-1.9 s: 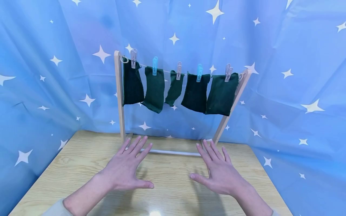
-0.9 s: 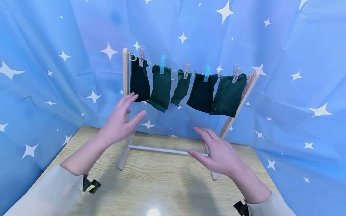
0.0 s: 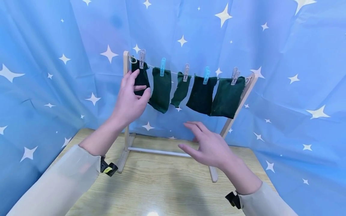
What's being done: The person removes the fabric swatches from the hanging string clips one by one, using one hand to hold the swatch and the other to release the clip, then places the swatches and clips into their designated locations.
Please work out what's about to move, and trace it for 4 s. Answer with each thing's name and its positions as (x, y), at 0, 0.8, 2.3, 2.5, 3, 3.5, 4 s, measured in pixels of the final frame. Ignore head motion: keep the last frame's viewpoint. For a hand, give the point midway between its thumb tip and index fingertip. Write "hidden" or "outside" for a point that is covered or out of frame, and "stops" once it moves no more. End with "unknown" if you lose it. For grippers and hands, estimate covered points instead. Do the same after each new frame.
dark green fabric swatch: (142, 80) (141, 76) (140, 92) (141, 93) (141, 94) (140, 89) (138, 89)
left hand: (148, 78) (143, 70) (141, 83) (141, 84) (142, 82) (141, 80) (138, 78)
right hand: (185, 135) (162, 72) (144, 58) (142, 55) (141, 52) (143, 58) (153, 55)

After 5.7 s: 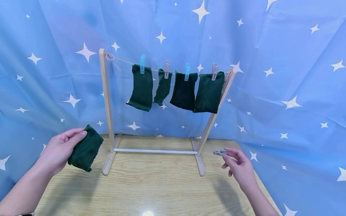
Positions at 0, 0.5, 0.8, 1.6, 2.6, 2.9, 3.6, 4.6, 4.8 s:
dark green fabric swatch: (86, 149) (76, 159) (76, 157) (77, 162) (75, 160) stops
clear purplish clothespin: (221, 153) (225, 162) (223, 162) (221, 160) (221, 159) (220, 159) stops
left hand: (93, 131) (84, 143) (80, 143) (78, 148) (79, 162) stops
right hand: (228, 152) (233, 163) (230, 162) (228, 162) (227, 162) (228, 162) stops

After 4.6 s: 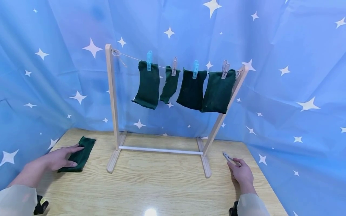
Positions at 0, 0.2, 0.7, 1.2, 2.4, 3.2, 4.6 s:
dark green fabric swatch: (79, 156) (79, 155) (76, 156) (72, 169) stops
green fabric swatch: (148, 85) (148, 85) (148, 85) (148, 85) (148, 85) (150, 85) (147, 93)
blue clothespin: (149, 61) (149, 61) (149, 61) (149, 61) (149, 61) (149, 61) (149, 68)
left hand: (83, 157) (83, 156) (82, 156) (81, 145) (133, 106) (147, 75) (150, 80)
right hand: (236, 161) (236, 161) (236, 162) (241, 160) (196, 109) (168, 75) (150, 58)

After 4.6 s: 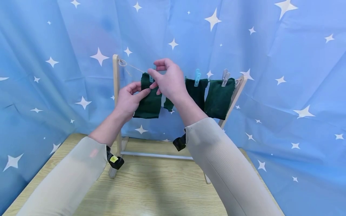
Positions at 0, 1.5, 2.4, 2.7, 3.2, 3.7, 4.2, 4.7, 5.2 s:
green fabric swatch: (149, 99) (139, 122) (110, 148) (102, 153) (94, 159) (90, 163) (93, 163) (98, 160) (97, 160)
blue clothespin: (152, 75) (184, 94) (225, 154) (231, 162) (236, 170) (243, 169) (237, 163) stops
left hand: (154, 87) (148, 107) (115, 133) (105, 139) (99, 146) (96, 150) (99, 151) (105, 149) (101, 149)
right hand: (155, 66) (195, 94) (234, 152) (240, 160) (245, 170) (253, 170) (245, 166) stops

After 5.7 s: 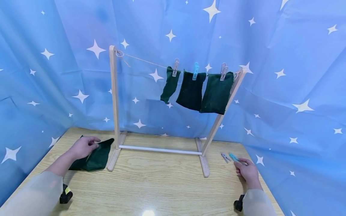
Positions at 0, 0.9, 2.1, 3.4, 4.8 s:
green fabric swatch: (98, 156) (100, 154) (100, 155) (93, 149) (93, 149)
left hand: (102, 143) (105, 150) (98, 157) (97, 143) (166, 89)
right hand: (241, 161) (241, 161) (242, 161) (243, 160) (204, 96)

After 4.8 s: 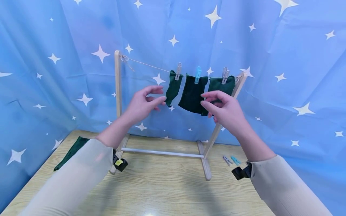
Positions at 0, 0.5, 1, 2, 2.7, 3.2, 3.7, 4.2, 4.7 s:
narrow green fabric swatch: (173, 88) (175, 87) (174, 92) (174, 93) (161, 112) (141, 144) (130, 156) (125, 160) (125, 161)
clear pinkish clothespin: (178, 71) (178, 71) (178, 74) (181, 74) (206, 94) (220, 135) (233, 159) (228, 169) (223, 165)
left hand: (169, 92) (180, 82) (178, 85) (178, 88) (165, 101) (147, 132) (133, 143) (129, 149) (129, 150)
right hand: (206, 99) (191, 75) (180, 66) (186, 68) (214, 91) (229, 136) (239, 159) (235, 170) (230, 168)

